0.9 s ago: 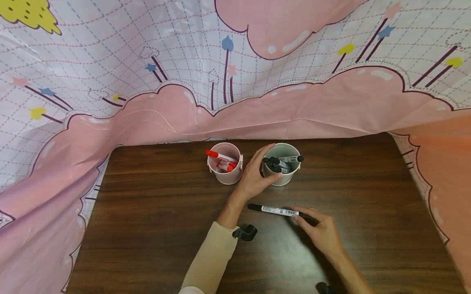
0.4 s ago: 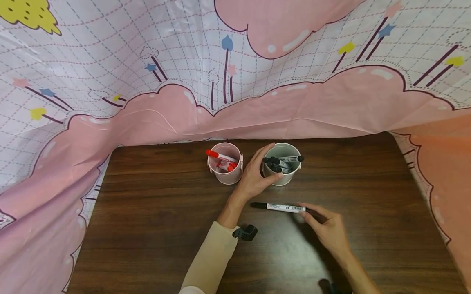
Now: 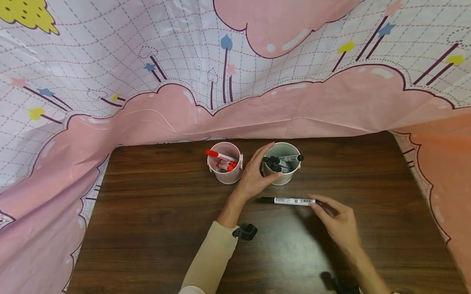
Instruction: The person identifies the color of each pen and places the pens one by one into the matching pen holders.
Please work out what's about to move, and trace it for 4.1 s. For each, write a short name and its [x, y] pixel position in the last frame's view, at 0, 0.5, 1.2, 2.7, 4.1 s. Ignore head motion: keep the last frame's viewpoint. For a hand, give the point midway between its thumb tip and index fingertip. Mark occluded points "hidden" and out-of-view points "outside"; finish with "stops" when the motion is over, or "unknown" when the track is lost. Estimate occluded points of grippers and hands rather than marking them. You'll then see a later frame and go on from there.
black-capped white marker: [289, 201] [299, 193] [308, 185] [311, 153] [303, 148]
right hand: [312, 200] [323, 191] [335, 182] [338, 149] [326, 141]

